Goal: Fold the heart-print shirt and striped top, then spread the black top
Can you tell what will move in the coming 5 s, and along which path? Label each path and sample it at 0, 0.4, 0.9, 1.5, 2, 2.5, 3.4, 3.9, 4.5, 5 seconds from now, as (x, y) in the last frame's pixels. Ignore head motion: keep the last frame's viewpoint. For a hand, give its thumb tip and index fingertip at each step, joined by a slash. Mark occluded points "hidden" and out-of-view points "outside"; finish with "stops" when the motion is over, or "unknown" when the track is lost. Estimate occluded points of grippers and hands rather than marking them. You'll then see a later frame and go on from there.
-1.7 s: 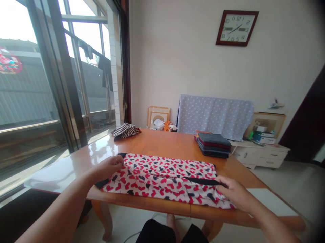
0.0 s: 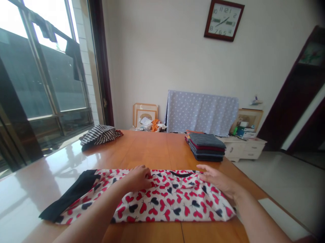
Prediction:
heart-print shirt with black trim: (145, 197) (146, 196) (146, 196) (146, 196) (146, 196) (146, 193) (147, 192) (149, 194) (151, 193) (152, 192)
left hand: (151, 184)/(150, 180) (152, 170)/(154, 166) (154, 176)/(156, 172) (149, 174)/(153, 171) (153, 176)/(151, 177) (158, 169)/(153, 173) (157, 167)/(152, 171) (143, 172)/(138, 175) (94, 173)/(89, 179) (87, 169)/(86, 166)
right hand: (201, 176)/(196, 167) (206, 180)/(199, 169) (208, 177)/(208, 177) (215, 184)/(205, 174) (212, 177)/(211, 180) (198, 172)/(202, 175) (193, 163)/(190, 163) (172, 181)/(171, 172) stops

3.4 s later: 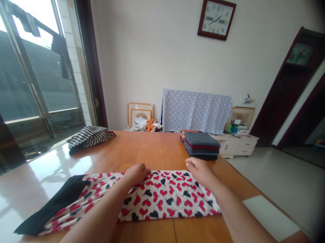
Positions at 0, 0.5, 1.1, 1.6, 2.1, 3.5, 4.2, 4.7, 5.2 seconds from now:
heart-print shirt with black trim: (140, 197) (139, 201) (139, 201) (138, 200) (136, 203) (138, 202) (132, 206) (131, 203) (131, 201)
left hand: (150, 170)/(145, 174) (136, 176)/(130, 180) (80, 180)/(76, 186) (73, 175)/(72, 173) (73, 172)/(64, 188) (63, 191)/(59, 197) (74, 179)/(86, 171) (82, 177)/(80, 179) (84, 175)/(80, 171)
right hand: (187, 165)/(184, 164) (166, 184)/(166, 174) (167, 186)/(166, 175) (167, 187)/(166, 176) (167, 188)/(167, 176) (167, 187)/(166, 176) (181, 177)/(177, 170) (192, 173)/(193, 174) (192, 174)/(191, 173)

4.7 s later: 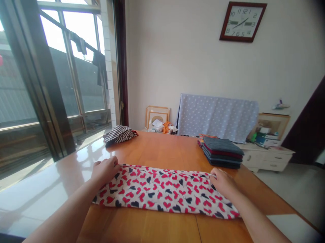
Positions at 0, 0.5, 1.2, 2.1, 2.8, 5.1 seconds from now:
heart-print shirt with black trim: (160, 190) (160, 189) (158, 190) (158, 190) (158, 190) (140, 186)
left hand: (119, 164)/(117, 166) (120, 163)/(116, 160) (134, 176)/(129, 167) (145, 169)/(141, 163) (193, 193)/(188, 178) (157, 160)/(164, 162)
right hand: (212, 176)/(212, 178) (212, 177)/(211, 176) (205, 185)/(204, 176) (203, 183)/(203, 175) (218, 191)/(215, 180) (173, 178)/(175, 167)

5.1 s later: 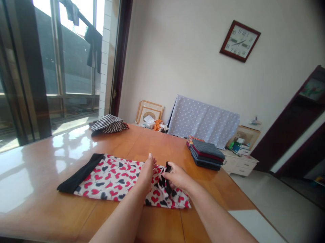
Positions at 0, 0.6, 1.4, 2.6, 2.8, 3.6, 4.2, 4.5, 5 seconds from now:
heart-print shirt with black trim: (131, 180) (129, 180) (129, 180) (136, 183) (130, 182) (135, 184) (141, 182) stops
left hand: (150, 155)/(156, 158) (150, 156)/(155, 159) (146, 154)/(151, 156) (158, 158)/(165, 165) (153, 156)/(168, 162) (145, 157)/(146, 158) (150, 164)/(150, 162) (153, 163)/(152, 159) (162, 177)/(160, 169)
right hand: (163, 175)/(166, 164) (162, 177)/(161, 167) (180, 179)/(184, 185) (172, 165)/(176, 164) (163, 164)/(167, 164) (168, 165)/(165, 168) (162, 171)/(160, 165) (163, 171)/(160, 165) (161, 177)/(158, 168)

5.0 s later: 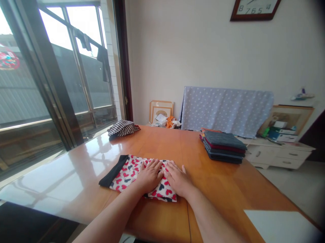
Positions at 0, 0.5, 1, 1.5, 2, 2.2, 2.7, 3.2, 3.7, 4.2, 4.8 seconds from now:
heart-print shirt with black trim: (140, 177) (140, 177) (140, 177) (140, 177) (143, 179) (144, 179) (147, 178) (161, 181) (160, 182) (158, 180) (162, 180)
left hand: (165, 173)/(165, 165) (157, 198)/(168, 186) (172, 204)/(167, 187) (160, 180)/(159, 182) (119, 169)/(111, 169) (121, 171)/(114, 173) (127, 159)/(126, 159) (157, 163)/(155, 161) (161, 160)/(159, 163) (153, 164)/(152, 166) (165, 181)/(166, 169)
right hand: (166, 172)/(164, 164) (166, 173)/(164, 165) (166, 172)/(164, 165) (163, 174)/(162, 164) (158, 183)/(156, 172) (158, 183)/(155, 173) (158, 183)/(156, 172) (176, 159)/(172, 159) (173, 162)/(174, 159) (172, 170)/(176, 157) (174, 168)/(173, 157)

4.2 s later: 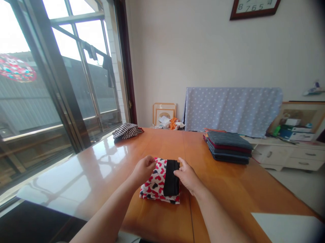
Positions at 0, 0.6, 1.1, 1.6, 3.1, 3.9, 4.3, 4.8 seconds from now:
heart-print shirt with black trim: (161, 180) (165, 181) (165, 181) (161, 181) (208, 196) stops
left hand: (155, 165)/(155, 167) (168, 182)/(168, 170) (171, 188)/(169, 170) (152, 170)/(151, 168) (165, 177)/(164, 180) (205, 191)/(203, 177) (204, 191)/(201, 175) (187, 177)/(184, 179)
right hand: (175, 171)/(178, 158) (177, 168)/(175, 158) (172, 174)/(172, 163) unknown

